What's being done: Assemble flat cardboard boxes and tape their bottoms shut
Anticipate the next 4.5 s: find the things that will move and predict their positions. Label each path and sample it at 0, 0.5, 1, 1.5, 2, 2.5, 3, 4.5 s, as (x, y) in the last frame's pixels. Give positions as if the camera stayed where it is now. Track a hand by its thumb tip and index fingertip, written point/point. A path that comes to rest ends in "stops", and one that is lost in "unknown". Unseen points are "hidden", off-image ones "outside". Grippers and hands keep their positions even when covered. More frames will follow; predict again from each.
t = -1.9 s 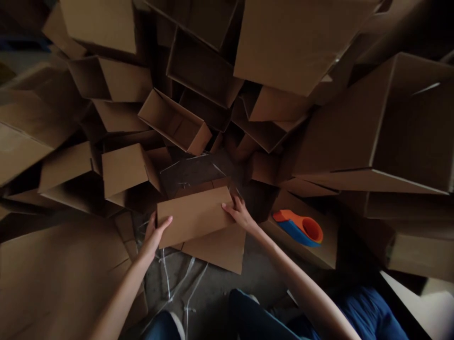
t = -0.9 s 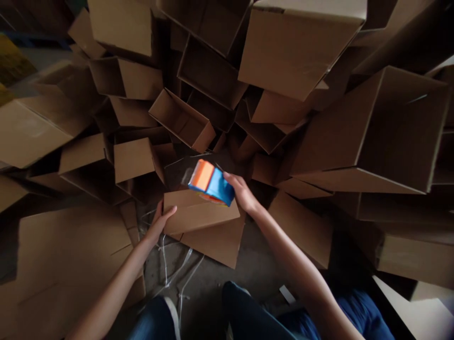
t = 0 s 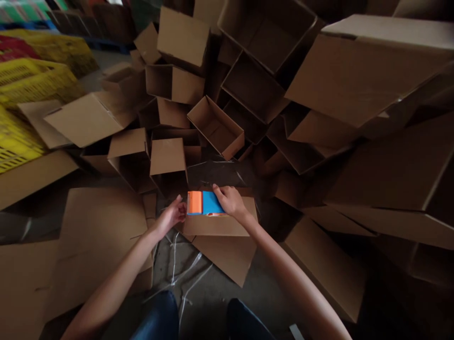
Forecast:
blue and orange tape dispenser: (206, 203) (204, 203) (204, 202) (204, 203) (201, 206) (208, 206) (229, 202) (228, 205)
left hand: (182, 195)/(187, 211) (187, 206)/(185, 211) (187, 205)/(184, 214) (187, 206)/(183, 214) (182, 207)/(177, 214) (182, 202)/(176, 213) (163, 198)/(157, 208) (174, 210)/(167, 217)
right hand: (213, 183)/(215, 201) (210, 184)/(213, 201) (210, 184)/(214, 200) (210, 185)/(214, 201) (204, 222)/(206, 198) (214, 220)/(213, 198) (230, 216)/(228, 196) (229, 219)/(231, 200)

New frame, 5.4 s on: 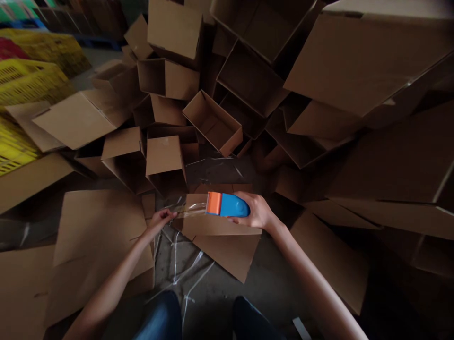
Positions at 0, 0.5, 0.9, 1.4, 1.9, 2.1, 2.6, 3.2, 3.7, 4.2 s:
left hand: (177, 212)/(170, 220) (186, 215)/(184, 220) stops

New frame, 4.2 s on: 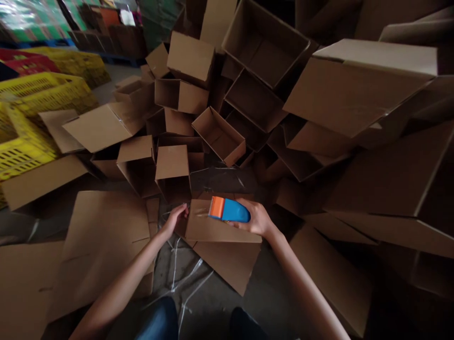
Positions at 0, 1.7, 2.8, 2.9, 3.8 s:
blue and orange tape dispenser: (229, 211) (288, 221) (276, 226) (278, 227) (295, 231)
left hand: (188, 204)/(187, 213) (196, 193)/(196, 200) (210, 195)/(205, 200) stops
right hand: (230, 223)/(232, 206) (297, 234)/(285, 212) (280, 238)/(274, 220) unknown

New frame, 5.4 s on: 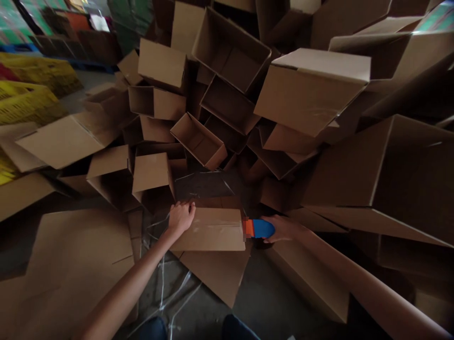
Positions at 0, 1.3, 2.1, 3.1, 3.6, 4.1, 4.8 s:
blue and orange tape dispenser: (259, 229) (300, 243) (304, 257) stops
left hand: (193, 204)/(190, 209) (192, 204)/(190, 208) (194, 203)/(192, 208) (197, 204)/(196, 206) (200, 201)/(197, 206) (209, 202)/(205, 207) (209, 202)/(205, 208)
right hand: (266, 241)/(260, 223) (291, 249)/(295, 233) (200, 203)/(199, 207) (210, 197)/(205, 193) (219, 201)/(216, 191) (227, 198)/(223, 188) (231, 194)/(227, 190)

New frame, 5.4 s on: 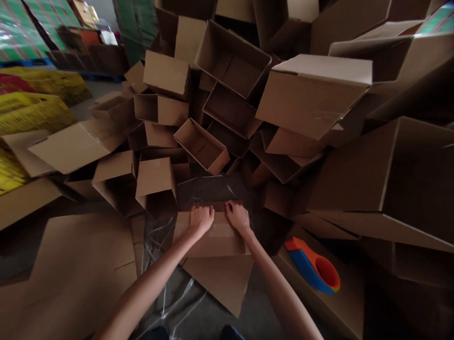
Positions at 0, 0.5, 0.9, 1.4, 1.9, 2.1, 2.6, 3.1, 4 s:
left hand: (211, 206)/(208, 214) (211, 207)/(208, 214) (211, 207)/(208, 214) (211, 207)/(208, 214) (211, 207)/(208, 214) (211, 207)/(208, 214) (210, 207)/(211, 211) (191, 190)/(199, 196) (196, 205)/(194, 209)
right hand: (227, 204)/(226, 206) (227, 205)/(226, 207) (227, 205)/(226, 207) (227, 205)/(226, 207) (227, 205)/(226, 207) (233, 201)/(228, 201) (216, 206)/(213, 200) (216, 205)/(214, 201) (223, 201)/(219, 198)

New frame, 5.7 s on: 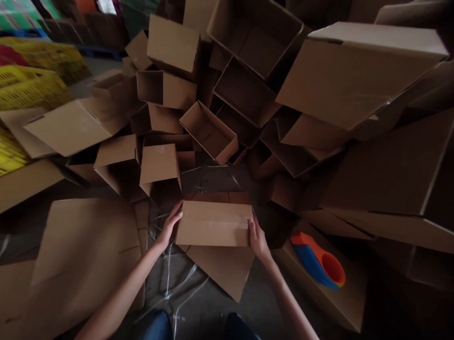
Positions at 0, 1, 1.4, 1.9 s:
left hand: (181, 213)/(183, 202) (180, 216)/(183, 207) (179, 217)/(185, 209) (179, 215)/(189, 213)

